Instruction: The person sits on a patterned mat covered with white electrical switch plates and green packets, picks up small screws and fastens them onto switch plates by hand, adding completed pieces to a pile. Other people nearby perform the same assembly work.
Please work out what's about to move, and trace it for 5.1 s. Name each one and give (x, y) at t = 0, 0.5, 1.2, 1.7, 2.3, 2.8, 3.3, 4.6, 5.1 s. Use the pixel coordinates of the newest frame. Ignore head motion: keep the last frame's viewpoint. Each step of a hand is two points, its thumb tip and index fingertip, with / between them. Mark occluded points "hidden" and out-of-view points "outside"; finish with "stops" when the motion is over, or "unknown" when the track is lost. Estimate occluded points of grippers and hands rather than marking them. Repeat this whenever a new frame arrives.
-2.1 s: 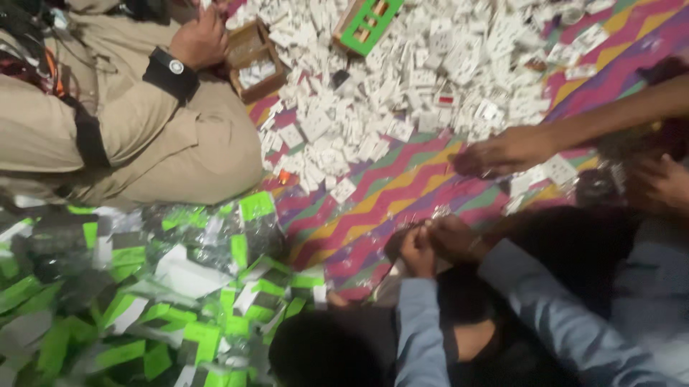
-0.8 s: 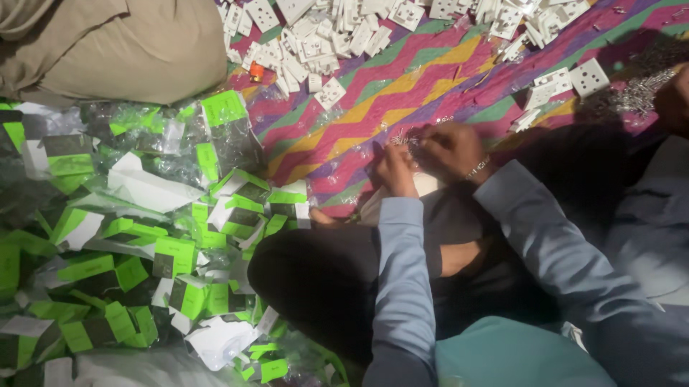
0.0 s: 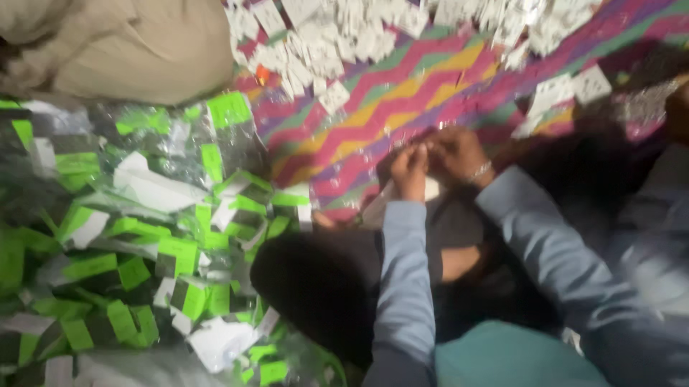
small metal screw: (425, 145) (429, 149) (424, 139) (426, 138) (426, 135) (427, 139) (422, 138) (419, 142) (412, 143)
left hand: (425, 142)/(426, 141) (432, 144)/(431, 141) (427, 142)/(426, 137) (423, 138)/(423, 139) (429, 141)/(429, 138) (425, 137)/(424, 139) (426, 140)/(425, 138) (419, 139)/(420, 140) (410, 136)/(424, 139)
right hand: (432, 145)/(427, 139) (436, 144)/(431, 137) (427, 137)/(433, 138) (422, 137)/(422, 139) (425, 140)/(430, 141) (422, 135)/(419, 142) (429, 131)/(433, 142) (420, 140)/(421, 144) (419, 143)/(421, 143)

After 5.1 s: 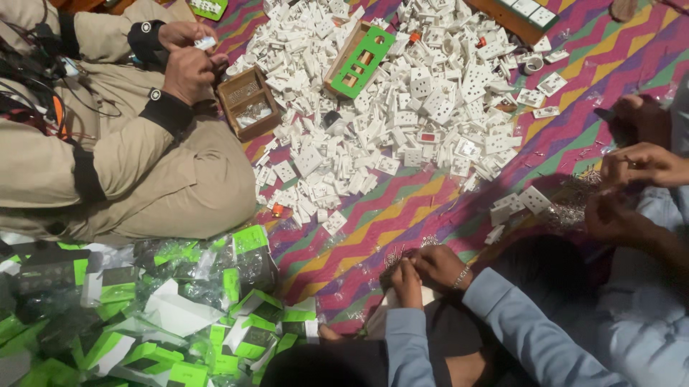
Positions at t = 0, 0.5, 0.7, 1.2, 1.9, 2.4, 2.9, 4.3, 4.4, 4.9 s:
small metal screw: (407, 259) (412, 263) (408, 267) (401, 267) (415, 280) (415, 282) (429, 266) (411, 252) stops
left hand: (405, 254)/(418, 255) (413, 259)/(413, 257) (408, 262)/(408, 261) (404, 265)/(401, 270) (419, 276)/(415, 274) (421, 280)/(417, 277) (430, 268)/(426, 257) (413, 251)/(416, 250) stops
right hand: (413, 259)/(414, 259) (415, 264)/(414, 264) (414, 268)/(414, 270) (426, 254)/(428, 251) (447, 182)/(450, 182) (449, 178)/(451, 179) (429, 262)/(426, 262) (410, 250)/(414, 251) stops

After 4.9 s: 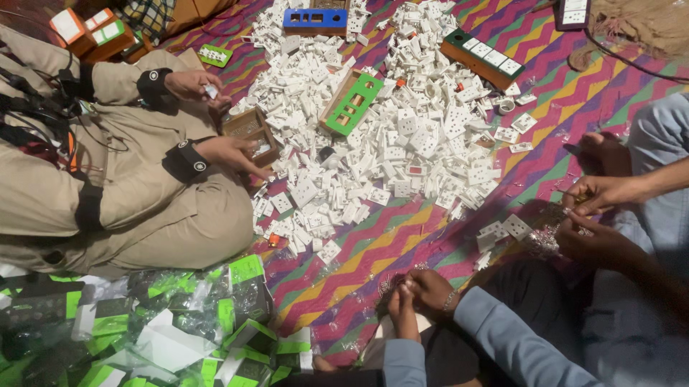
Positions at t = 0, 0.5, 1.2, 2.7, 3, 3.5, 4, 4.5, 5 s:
small metal screw: (406, 282) (410, 282) (388, 290) (407, 282) (410, 293) (413, 296) (408, 297) (409, 287) (399, 291)
left hand: (405, 281)/(412, 277) (409, 282)/(414, 281) (389, 281)/(398, 277) (403, 287)/(412, 284) (411, 291)/(416, 290) (413, 299)/(412, 294) (408, 302)/(407, 303) (405, 285)/(408, 284) (401, 289)/(403, 283)
right hand: (402, 281)/(405, 284) (399, 282)/(403, 286) (387, 286)/(391, 287) (405, 274)/(408, 279) (414, 290)/(418, 290) (417, 300)/(418, 298) (413, 303)/(414, 300) (409, 289)/(413, 287) (406, 290)/(410, 289)

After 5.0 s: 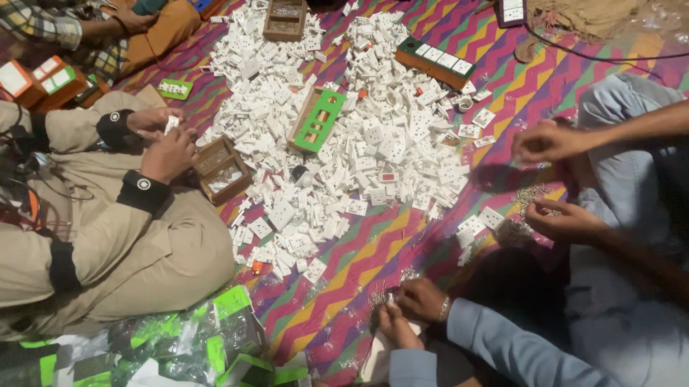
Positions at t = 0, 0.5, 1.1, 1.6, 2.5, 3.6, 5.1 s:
small metal screw: (390, 299) (388, 300) (384, 306) (387, 304) (390, 300) (372, 311) (380, 303)
left hand: (392, 297)/(394, 290) (392, 296)/(392, 293) (380, 298)/(379, 294) (376, 293)/(375, 287) (382, 282)/(377, 278) (378, 309)/(375, 306) (377, 309)/(377, 304)
right hand: (396, 297)/(400, 295) (395, 306)/(395, 302) (393, 319)/(394, 318) (408, 342)/(405, 340) (387, 295)/(379, 301) (375, 310)/(373, 313) (380, 304)/(375, 306)

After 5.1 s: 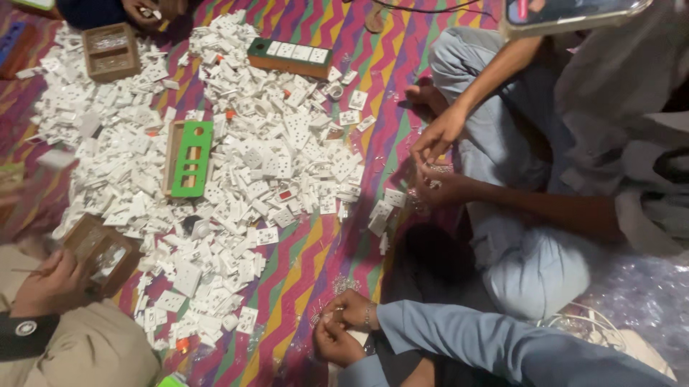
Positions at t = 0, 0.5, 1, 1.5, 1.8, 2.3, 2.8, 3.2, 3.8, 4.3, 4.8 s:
small metal screw: (327, 314) (324, 317) (330, 307) (330, 311) (331, 314) (346, 309) (342, 315) hidden hidden hidden hidden
left hand: (327, 319)/(326, 314) (326, 313)/(327, 310) (328, 304)/(329, 301) (328, 309)/(331, 309) (329, 310)/(333, 308) (333, 309)/(343, 306) (323, 325)/(327, 319) (301, 351)/(275, 386) (333, 317)/(337, 300) (357, 297)/(357, 295) (363, 299)/(357, 297)
right hand: (326, 316)/(323, 319) (326, 317)/(324, 320) (325, 308)/(324, 310) (334, 314)/(331, 314) (336, 314)/(334, 313) (352, 303)/(348, 306) (354, 294)/(344, 302) (353, 298)/(341, 298) (348, 322)/(337, 323) (372, 275)/(356, 271) (355, 289)/(349, 299)

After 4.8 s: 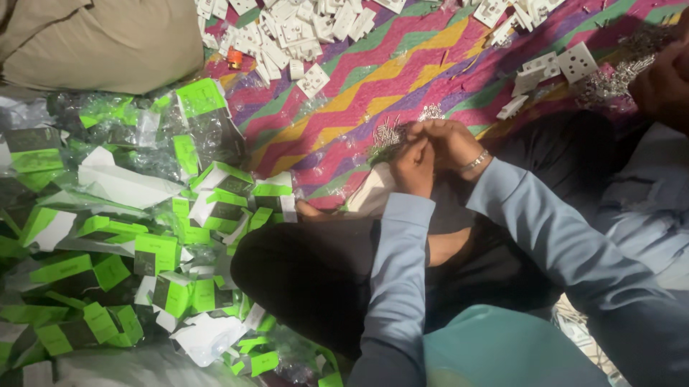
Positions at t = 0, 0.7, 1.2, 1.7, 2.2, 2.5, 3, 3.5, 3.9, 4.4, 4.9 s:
small metal screw: (420, 135) (424, 132) (412, 129) (420, 129) (416, 130) (416, 130) (414, 131) (413, 129) (408, 128) (408, 128) (393, 134)
left hand: (428, 141)/(424, 135) (426, 140)/(422, 135) (414, 130)/(413, 125) (417, 136)/(417, 131) (417, 137)/(417, 133) (417, 135)/(416, 133) (416, 137)/(416, 133) (409, 131)/(413, 130) (407, 128)/(413, 134) (405, 129)/(409, 132) (395, 125)/(394, 137)
right hand: (427, 126)/(413, 131) (427, 127)/(419, 121) (416, 123)/(418, 131) (424, 117)/(431, 125) (420, 120)/(428, 128) (418, 120)/(427, 131) (417, 122)/(426, 131) (415, 131)/(415, 131) (414, 131)/(412, 131) (415, 136)/(414, 129) (426, 122)/(429, 115)

